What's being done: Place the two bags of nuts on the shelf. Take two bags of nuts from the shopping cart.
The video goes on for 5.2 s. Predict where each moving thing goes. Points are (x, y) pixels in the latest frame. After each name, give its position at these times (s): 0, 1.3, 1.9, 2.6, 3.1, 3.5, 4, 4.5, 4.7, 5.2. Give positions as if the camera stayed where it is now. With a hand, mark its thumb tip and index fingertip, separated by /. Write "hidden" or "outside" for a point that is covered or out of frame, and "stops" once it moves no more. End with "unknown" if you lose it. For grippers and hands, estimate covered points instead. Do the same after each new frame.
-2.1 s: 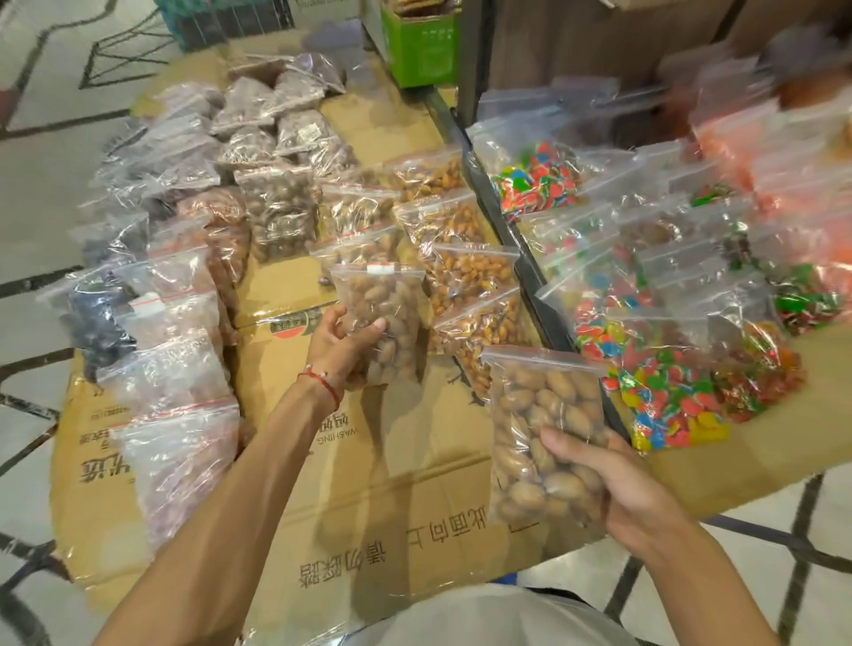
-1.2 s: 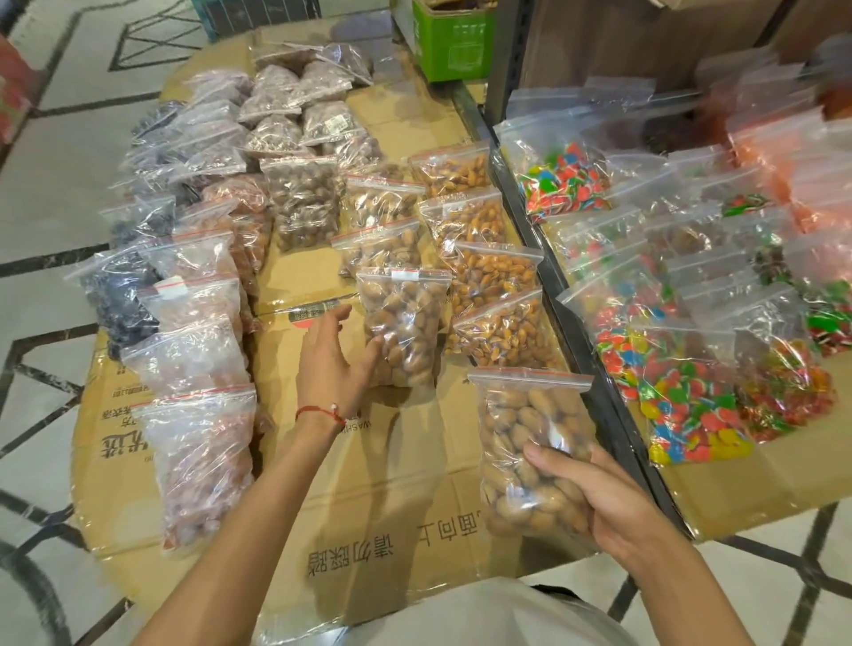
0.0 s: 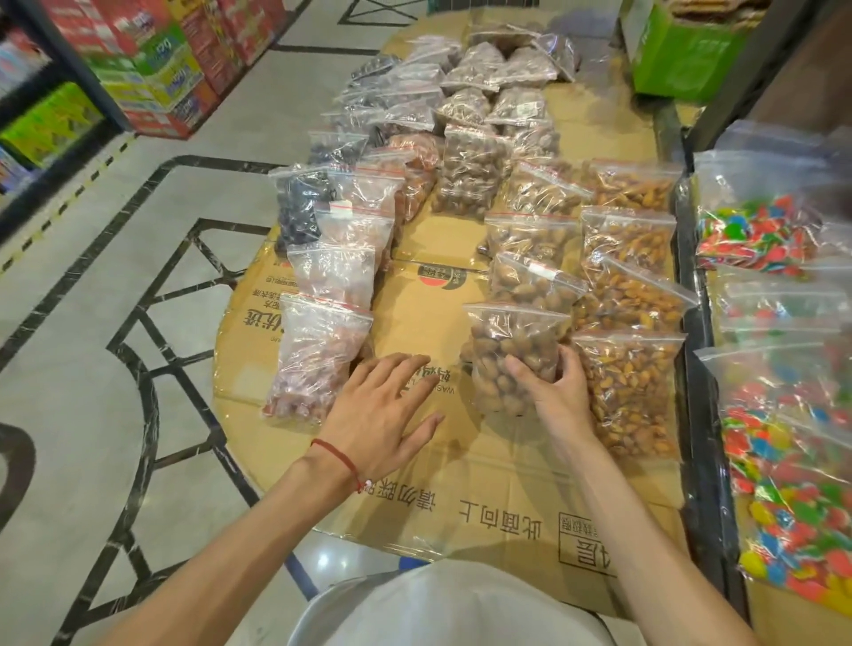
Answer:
clear bag of oval pecans: (514, 360) (522, 375) hidden hidden hidden hidden hidden hidden hidden hidden
left hand: (435, 411)/(427, 379) (597, 511)/(606, 470) outside outside unknown
right hand: (506, 364)/(532, 344) (681, 594)/(736, 571) outside unknown

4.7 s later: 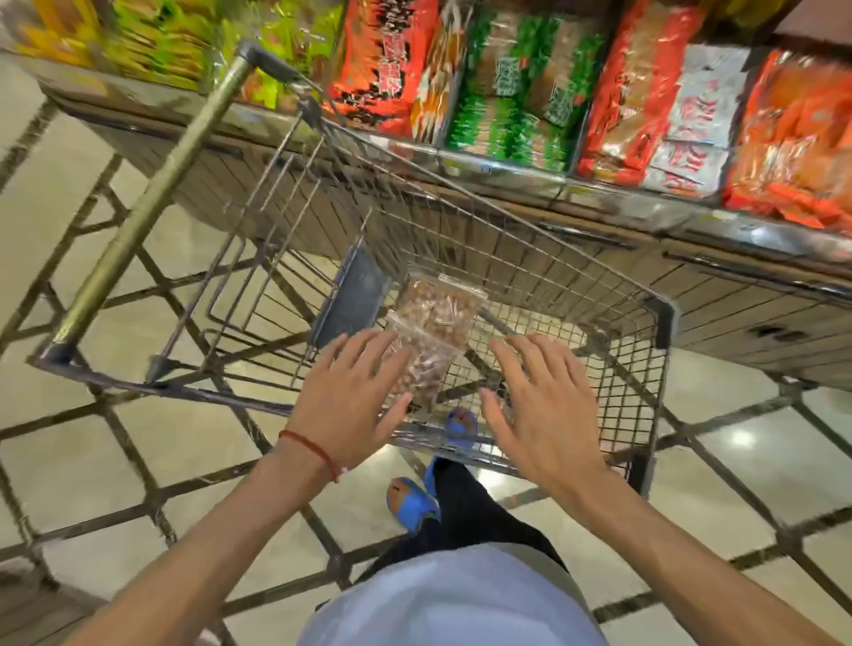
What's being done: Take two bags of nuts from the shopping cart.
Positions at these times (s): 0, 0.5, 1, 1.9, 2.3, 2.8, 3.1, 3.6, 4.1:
clear bag of dark round macadamias: (426, 365) (426, 365) (426, 365) (426, 363) (435, 364) (457, 369) (461, 370) (466, 381) (469, 383)
clear bag of dark round macadamias: hidden hidden (399, 346) (399, 346) (399, 346) (403, 344) (403, 344) (408, 358) (404, 368)
left hand: (405, 396)/(399, 351) (412, 336)/(407, 306) (409, 348)/(407, 327) (387, 357)/(392, 340) (393, 353)/(400, 337) (411, 356)/(398, 338) (412, 356)/(399, 345) (420, 375)/(398, 352) (423, 371)/(401, 360)
right hand: (489, 387)/(502, 342) (484, 338)/(497, 317) (450, 363)/(465, 358) (413, 365)/(425, 367) (424, 368)/(438, 368) (450, 363)/(456, 369) (457, 371)/(452, 375) (460, 377)/(457, 391) (459, 373)/(460, 393)

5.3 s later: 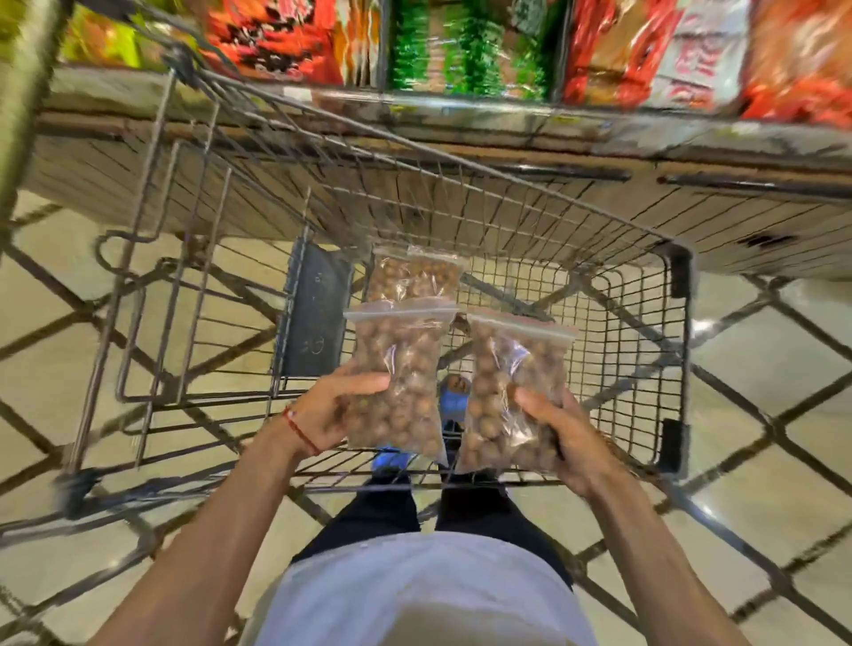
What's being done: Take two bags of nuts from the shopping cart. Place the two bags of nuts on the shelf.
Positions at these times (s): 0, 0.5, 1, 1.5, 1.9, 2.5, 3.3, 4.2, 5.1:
clear bag of dark round macadamias: (514, 394) (582, 529) outside outside outside outside outside outside outside
clear bag of dark round macadamias: (397, 381) (460, 453) (789, 626) outside outside outside outside outside hidden
left hand: (394, 397)/(416, 363) (465, 488)/(482, 442) (775, 635)/(779, 623) outside outside outside outside outside unknown
right hand: (512, 403)/(508, 366) (572, 535)/(570, 477) outside outside outside outside outside outside unknown

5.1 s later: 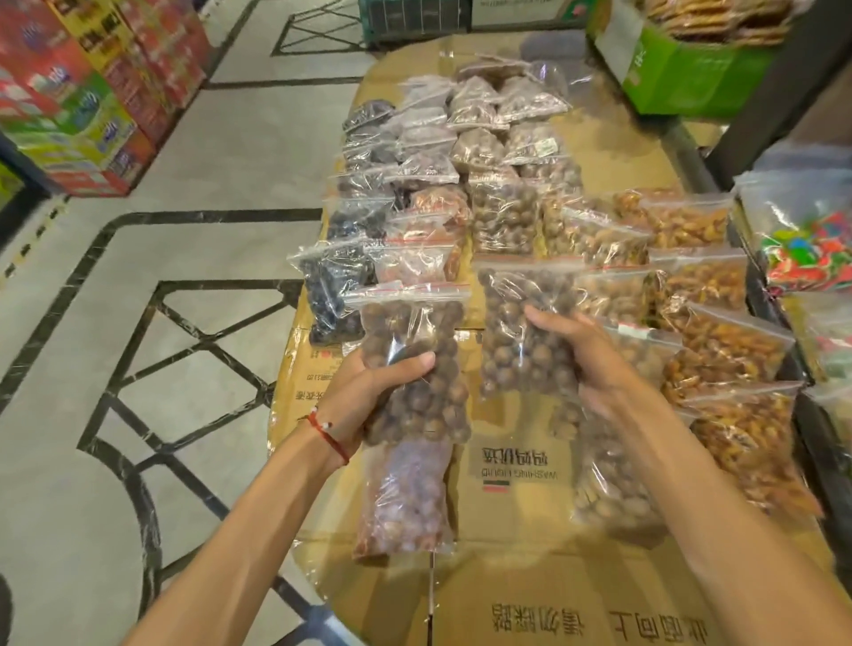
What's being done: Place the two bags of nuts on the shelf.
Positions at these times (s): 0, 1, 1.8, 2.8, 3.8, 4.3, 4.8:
clear bag of dark round macadamias: (530, 329) (503, 253) (514, 246) stops
clear bag of dark round macadamias: (414, 365) (413, 361) (452, 376) (499, 321) (504, 315) (518, 329) (518, 329)
left hand: (436, 367)/(432, 343) (433, 369)/(431, 359) (477, 380)/(466, 356) (531, 316)/(478, 324) (530, 316)/(490, 316) (540, 407)/(520, 359) (584, 549)/(558, 474)
right hand: (523, 316)/(520, 309) (487, 231)/(523, 251) (534, 352)/(543, 325) (607, 404)/(622, 369) (592, 418)/(600, 383) (615, 429)/(616, 387) (673, 573)/(684, 515)

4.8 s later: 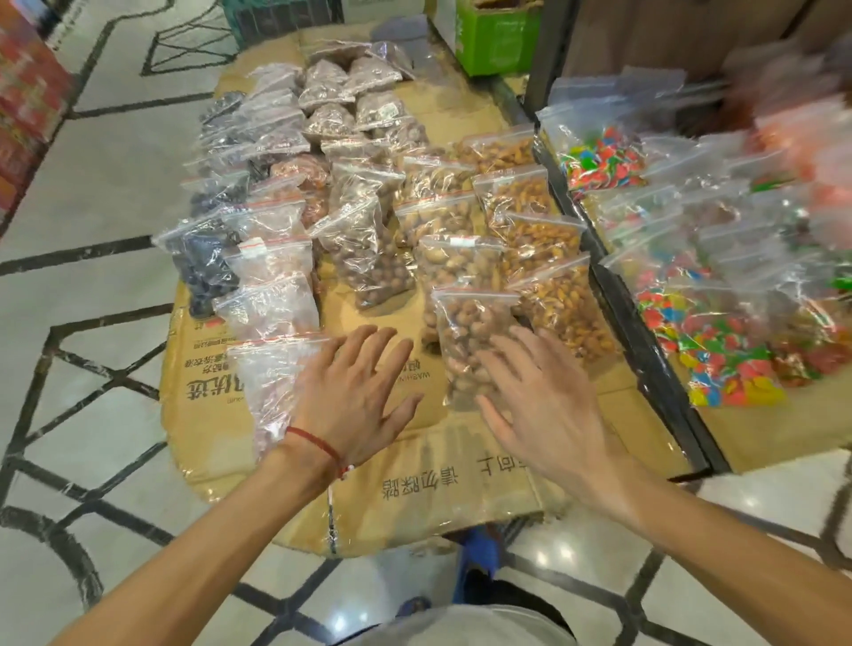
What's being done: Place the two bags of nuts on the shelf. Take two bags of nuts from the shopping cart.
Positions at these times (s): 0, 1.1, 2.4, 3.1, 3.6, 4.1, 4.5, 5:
left hand: (417, 391)/(398, 348) outside outside outside outside outside outside outside
right hand: (484, 391)/(491, 350) outside outside outside outside outside outside outside

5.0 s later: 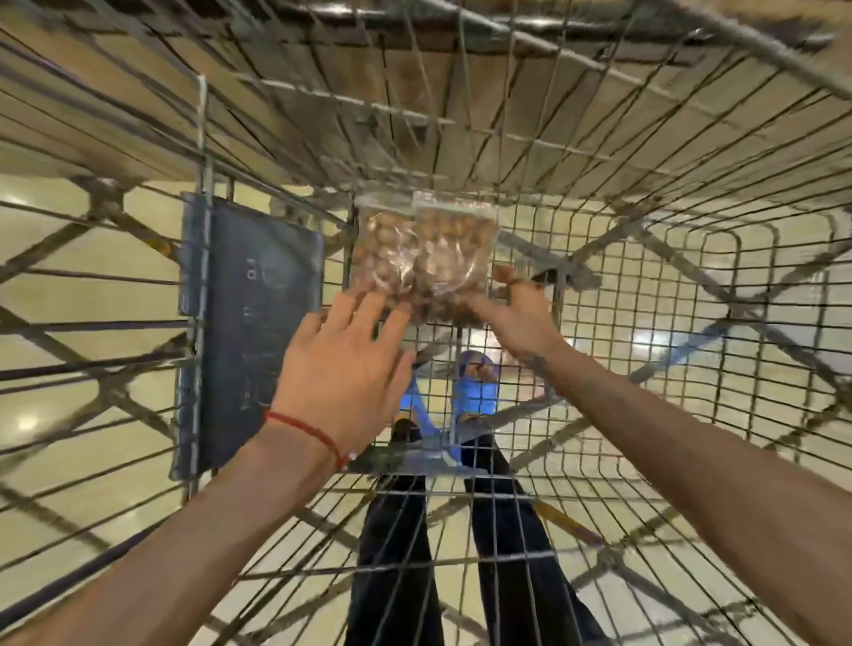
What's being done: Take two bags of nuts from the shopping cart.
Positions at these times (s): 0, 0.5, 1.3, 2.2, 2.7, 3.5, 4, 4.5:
clear bag of golden-brown round nuts: (453, 258) (452, 258) (462, 272) (528, 298) (535, 303) (535, 305) (554, 325) (712, 403)
clear bag of golden-brown round nuts: (386, 250) (386, 250) (386, 250) (394, 263) (393, 264) (404, 275) (400, 291) (456, 370)
left hand: (401, 353)/(389, 310) (385, 347)/(381, 304) (390, 362)/(383, 324) (400, 297)/(387, 295) (405, 289)/(381, 283) (430, 292)/(412, 286) (445, 296)/(413, 287) (527, 432)/(515, 389)
right hand: (461, 299)/(474, 288) (435, 255)/(451, 260) (434, 281)/(452, 287) (516, 297)/(500, 308) (524, 294)/(510, 313) (519, 296)/(510, 312) (539, 322)/(528, 323) (721, 435)/(663, 361)

